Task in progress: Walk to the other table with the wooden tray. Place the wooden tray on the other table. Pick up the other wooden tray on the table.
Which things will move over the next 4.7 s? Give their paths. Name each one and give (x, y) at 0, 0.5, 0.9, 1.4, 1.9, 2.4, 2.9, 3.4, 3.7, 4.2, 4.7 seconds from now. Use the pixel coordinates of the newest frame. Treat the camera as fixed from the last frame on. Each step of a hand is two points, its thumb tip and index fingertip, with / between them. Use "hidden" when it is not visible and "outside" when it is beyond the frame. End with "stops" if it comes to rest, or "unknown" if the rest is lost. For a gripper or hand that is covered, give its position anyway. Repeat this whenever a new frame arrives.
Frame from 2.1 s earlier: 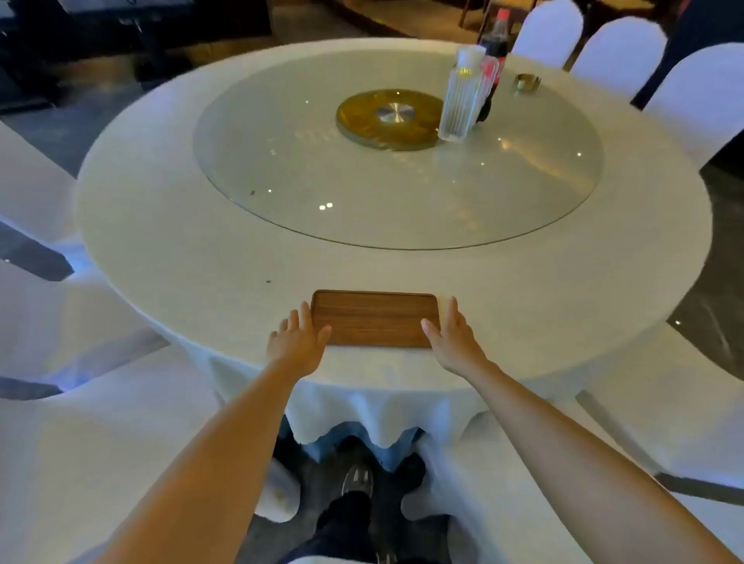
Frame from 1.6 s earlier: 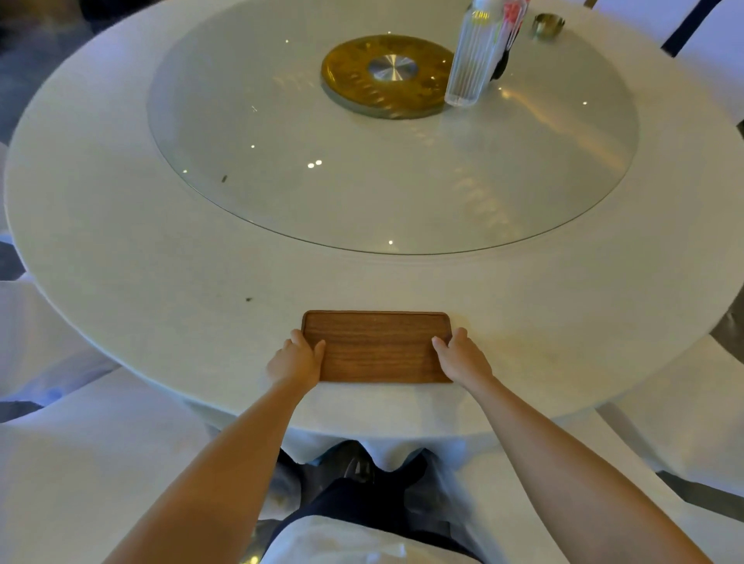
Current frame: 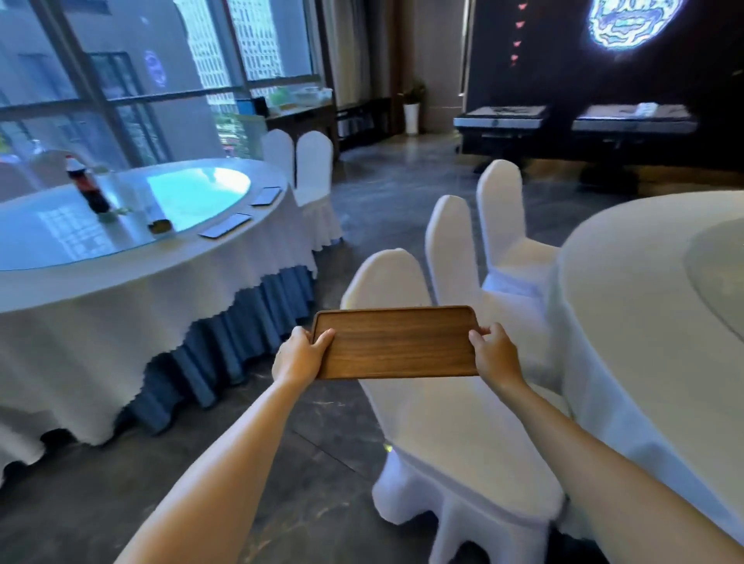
brown wooden tray: (396, 343) (236, 304) (202, 263) (204, 235) (214, 217) (228, 219) stops
left hand: (329, 326)/(311, 343) (173, 303)/(163, 320) (154, 267)/(147, 282) (168, 236)/(165, 248) (181, 223)/(182, 234) (200, 230)/(202, 240) (201, 235)/(202, 244) (200, 237)/(201, 246) (196, 222)/(196, 229) (231, 207)/(232, 214) (255, 204)/(256, 214)
right hand: (474, 330)/(475, 333) (296, 279)/(301, 280) (249, 243)/(251, 246) (240, 222)/(244, 226) (243, 203)/(246, 209) (246, 207)/(252, 212) (244, 212)/(249, 215) (243, 214)/(248, 218) (240, 206)/(246, 209) (260, 184)/(263, 186) (275, 186)/(278, 190)

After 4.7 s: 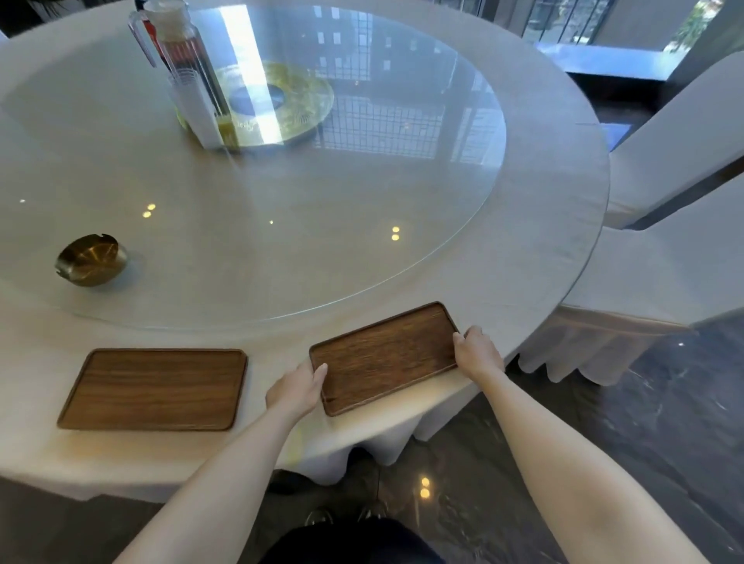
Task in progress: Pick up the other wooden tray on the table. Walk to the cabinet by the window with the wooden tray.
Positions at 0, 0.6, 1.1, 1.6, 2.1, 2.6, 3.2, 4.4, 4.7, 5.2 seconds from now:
dark wooden tray: (387, 358) (371, 350) (239, 345) (165, 380) (163, 385) (164, 386) (178, 381) outside outside outside
left hand: (321, 360)/(309, 375) (296, 342)/(288, 359) (152, 333)/(153, 347) (88, 361)/(91, 372) (86, 366)/(89, 376) (98, 369)/(92, 380) (136, 369)/(117, 376) outside outside outside
right hand: (457, 331)/(465, 336) (449, 333)/(449, 353) (322, 331)/(326, 356) (246, 373)/(249, 396) (238, 382)/(251, 397) (241, 375)/(255, 386) (241, 377)/(260, 388) outside outside outside

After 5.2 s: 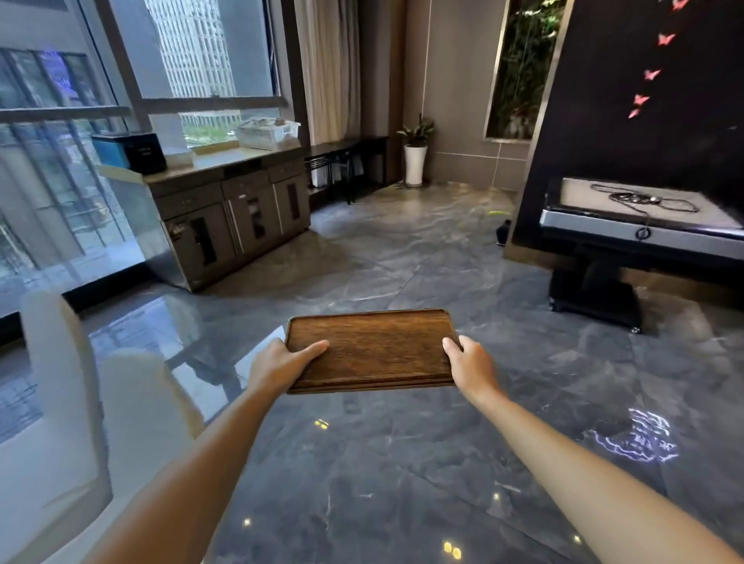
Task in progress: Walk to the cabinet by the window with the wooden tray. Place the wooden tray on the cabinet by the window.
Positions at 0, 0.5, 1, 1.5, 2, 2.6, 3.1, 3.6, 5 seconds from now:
dark wooden tray: (371, 349) (352, 231) (313, 190) (287, 175) (269, 160) (247, 153) (230, 149) (216, 152) (207, 155)
left hand: (326, 339)/(303, 355) (325, 227)/(308, 244) (294, 186)/(282, 199) (273, 171)/(261, 182) (256, 157)/(247, 165) (236, 150)/(229, 158) (222, 148)/(218, 155) (207, 151)/(201, 158) (198, 154)/(190, 159)
right hand: (448, 336)/(458, 360) (392, 219)/(394, 230) (341, 183)/(340, 189) (307, 169)/(306, 173) (286, 155)/(286, 159) (261, 148)/(260, 151) (242, 145)/(243, 148) (227, 148)/(229, 152) (217, 151)/(220, 155)

